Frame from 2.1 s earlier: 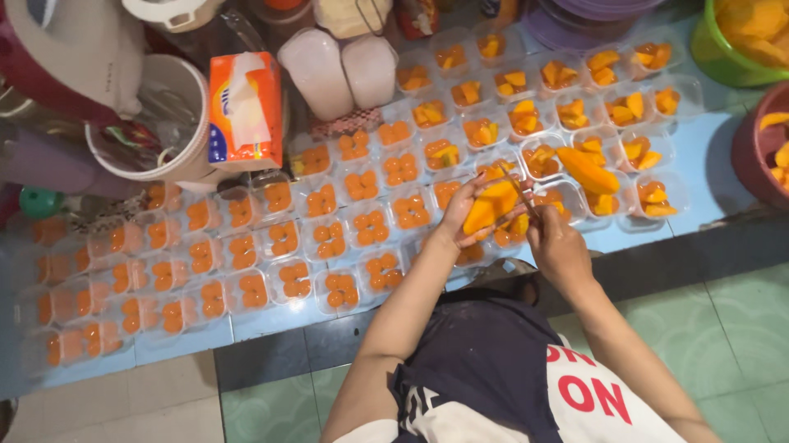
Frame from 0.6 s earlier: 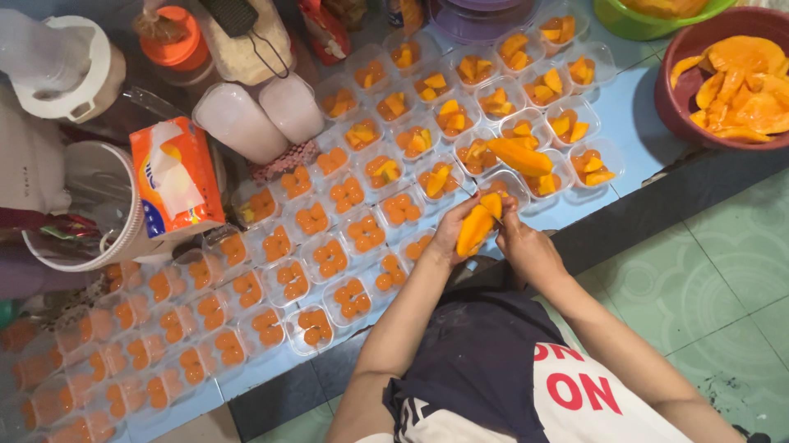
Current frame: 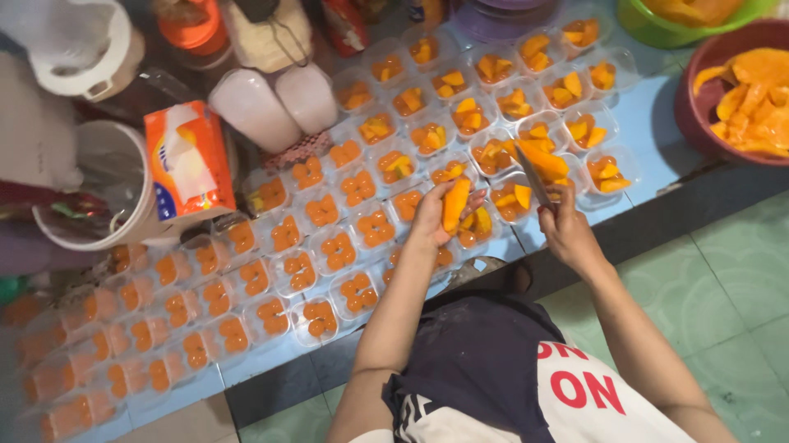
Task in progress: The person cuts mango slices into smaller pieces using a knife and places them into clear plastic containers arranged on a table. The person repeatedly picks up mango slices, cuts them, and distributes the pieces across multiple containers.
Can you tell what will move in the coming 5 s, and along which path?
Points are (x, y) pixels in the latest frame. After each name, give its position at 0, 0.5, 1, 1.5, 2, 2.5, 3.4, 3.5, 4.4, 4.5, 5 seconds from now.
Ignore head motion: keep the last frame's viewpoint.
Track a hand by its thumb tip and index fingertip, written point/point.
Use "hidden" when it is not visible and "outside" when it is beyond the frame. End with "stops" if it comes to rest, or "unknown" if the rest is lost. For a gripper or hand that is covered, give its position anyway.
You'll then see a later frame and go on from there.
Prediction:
red-handled knife: (538, 187) (447, 190) (410, 164) (381, 94) (407, 127) (430, 144) hidden hidden (410, 183) (412, 189) (411, 228)
broad mango slice: (455, 204) (428, 200) (408, 184) (385, 138) (400, 169) (407, 155) (415, 106) (413, 102) (392, 181) (392, 188) (397, 226)
left hand: (454, 178)/(475, 180) (437, 191)/(431, 165) (415, 173)/(421, 158) (386, 120)/(384, 107) (396, 150)/(405, 147) (415, 154)/(416, 122) (419, 103)/(420, 92) (415, 86)/(414, 77) (335, 152)/(399, 133) (335, 159)/(400, 142) (349, 211)/(392, 190)
right hand: (541, 211)/(550, 192) (455, 198)/(449, 175) (425, 177)/(420, 148) (395, 97)/(382, 71) (424, 139)/(426, 124) (441, 152)/(438, 131) (424, 106)/(419, 72) (427, 78)/(417, 49) (418, 192)/(409, 163) (419, 198)/(411, 167) (424, 236)/(417, 205)

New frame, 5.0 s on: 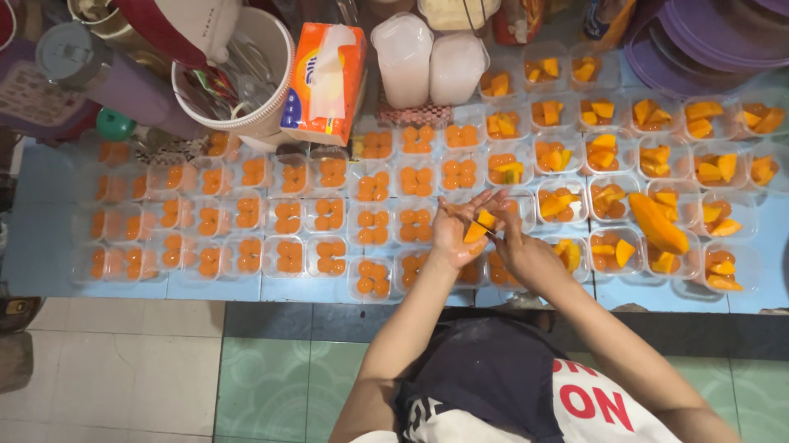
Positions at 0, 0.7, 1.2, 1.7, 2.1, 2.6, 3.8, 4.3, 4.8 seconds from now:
red-handled knife: (491, 234) (584, 236) (682, 221) (669, 204) (680, 216) (668, 215) (629, 186) (563, 233) (523, 237)
long mango slice: (658, 223) (658, 223) (658, 223) (653, 216) (658, 214) (576, 236) (534, 231) (532, 236) (506, 244)
left hand: (437, 192)/(492, 190) (505, 216)/(520, 173) (538, 243)/(538, 222) (532, 234)/(539, 224) (581, 242)/(584, 234) (556, 213)/(579, 209) (515, 211)/(536, 204) (538, 242)/(549, 221) (515, 244)/(523, 229)
right hand: (500, 247)/(507, 215) (577, 246)/(592, 228) (653, 231)/(671, 219) (643, 238)/(673, 206) (648, 236)/(661, 218) (661, 228)/(660, 217) (622, 193)/(626, 191) (567, 235)/(564, 204) (534, 242)/(533, 212)

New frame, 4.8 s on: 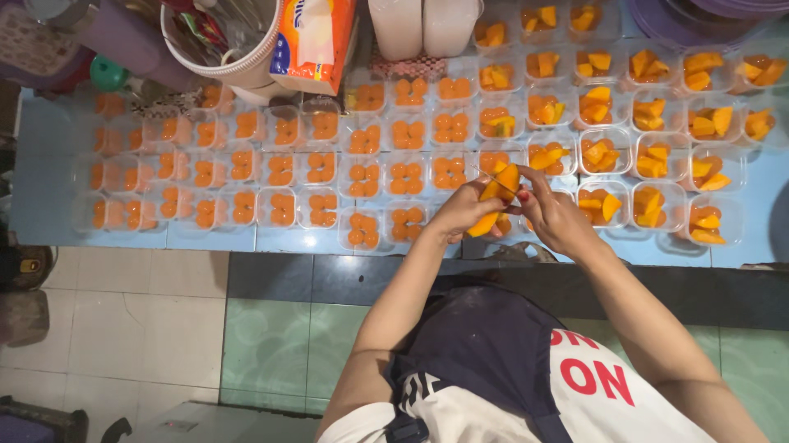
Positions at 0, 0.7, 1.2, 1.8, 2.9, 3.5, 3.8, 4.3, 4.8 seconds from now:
red-handled knife: (512, 193) (529, 175) (514, 203) (503, 215) (513, 194) (496, 180) (497, 179) (523, 171) (495, 190)
long mango slice: (494, 201) (481, 195) (480, 212) (483, 218) (471, 201) (481, 192) (479, 196) (429, 175) (433, 172)
left hand: (504, 201)/(513, 186) (462, 181)/(493, 167) (490, 220)/(497, 177) (493, 230)/(503, 200) (478, 196)/(497, 177) (486, 186)/(501, 174) (486, 187)/(500, 176) (422, 160)/(432, 150) (429, 168)/(440, 162)
right hand: (522, 197)/(522, 168) (503, 200)/(511, 170) (521, 210)/(516, 183) (509, 218)/(505, 192) (524, 197)/(514, 175) (511, 190)/(511, 167) (510, 184)/(510, 159) (517, 182)/(519, 170) (487, 209)/(501, 194)

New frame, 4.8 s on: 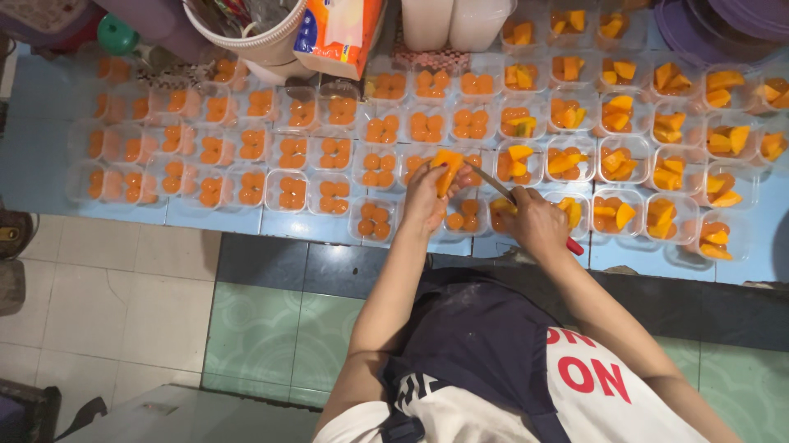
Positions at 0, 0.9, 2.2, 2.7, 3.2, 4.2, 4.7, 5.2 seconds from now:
red-handled knife: (508, 194) (494, 185) (475, 163) (465, 177) (467, 170) (709, 167) outside outside
long mango slice: (446, 171) (471, 181) (442, 180) (455, 169) (461, 158) hidden hidden hidden
left hand: (443, 166)/(454, 161) (467, 183)/(477, 170) (441, 180)/(449, 167) (447, 174)/(461, 149) (454, 163)/(466, 153) (516, 131)/(523, 118) (706, 213)/(717, 213) outside
right hand: (499, 212)/(514, 199) (508, 196)/(505, 173) (485, 173)/(483, 152) (475, 184)/(471, 161) (474, 172)/(476, 148) (716, 168)/(699, 165) outside outside

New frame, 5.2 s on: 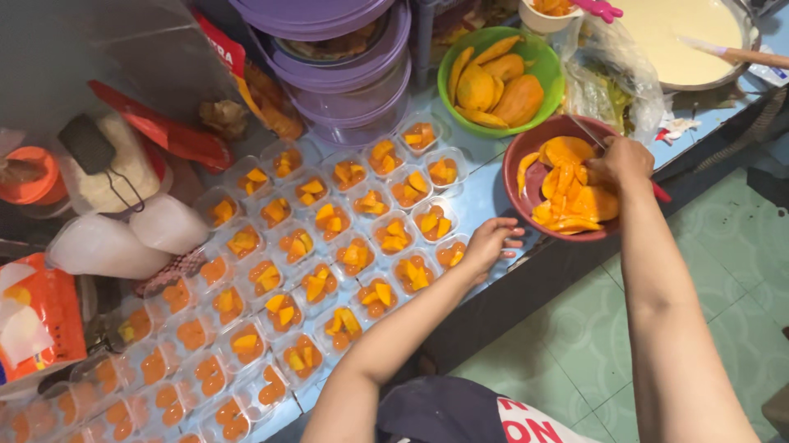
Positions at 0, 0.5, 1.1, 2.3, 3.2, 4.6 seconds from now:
red-handled knife: (602, 144) (624, 179) (638, 198) (283, 289) (146, 345) (158, 313)
small mango slice: hidden (582, 224) (571, 229) (299, 274) (175, 348) (182, 291)
left hand: (509, 228)/(515, 222) (570, 229)/(570, 215) (586, 224)/(578, 221) (306, 281)/(305, 260) (125, 351)/(166, 327) (192, 308)/(184, 291)
right hand: (587, 166)/(600, 153) (622, 202)/(621, 197) (623, 200)/(619, 197) (291, 289)/(278, 267) (152, 344)/(157, 331) (162, 314)/(146, 288)

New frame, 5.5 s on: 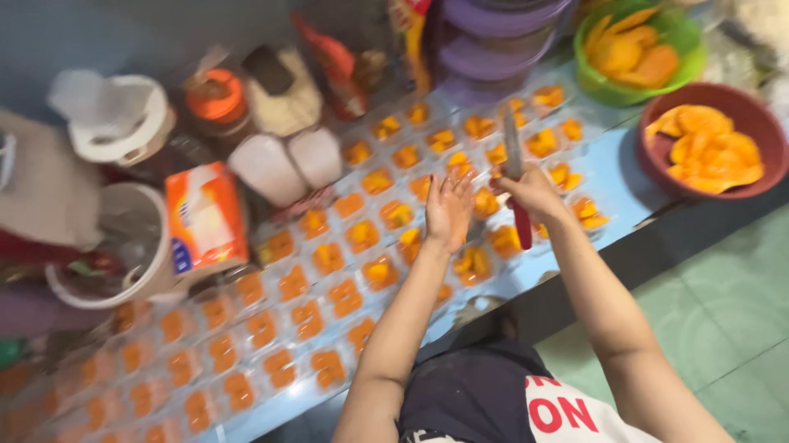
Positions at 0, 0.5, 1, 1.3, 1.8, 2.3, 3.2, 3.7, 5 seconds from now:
red-handled knife: (515, 170) (748, 11) outside outside outside (606, 136) (315, 206) (301, 204) (244, 279)
thin mango slice: hidden (662, 141) (678, 116) (675, 119) (670, 123) (582, 134) (329, 209) (314, 210) (237, 278)
left hand: (432, 178)/(458, 166) (583, 159)/(590, 156) (682, 134)/(682, 126) (651, 139)/(645, 138) (657, 141)/(656, 137) (582, 151)/(572, 128) (338, 209)/(338, 199) (325, 212)/(325, 204) (197, 300)/(256, 265)
right hand: (497, 180)/(496, 173) outside/(722, 4) outside outside/(771, 61) (781, 102)/(759, 98) (615, 130)/(601, 109) (324, 204)/(320, 197) (301, 204)/(311, 193) (252, 273)/(238, 253)

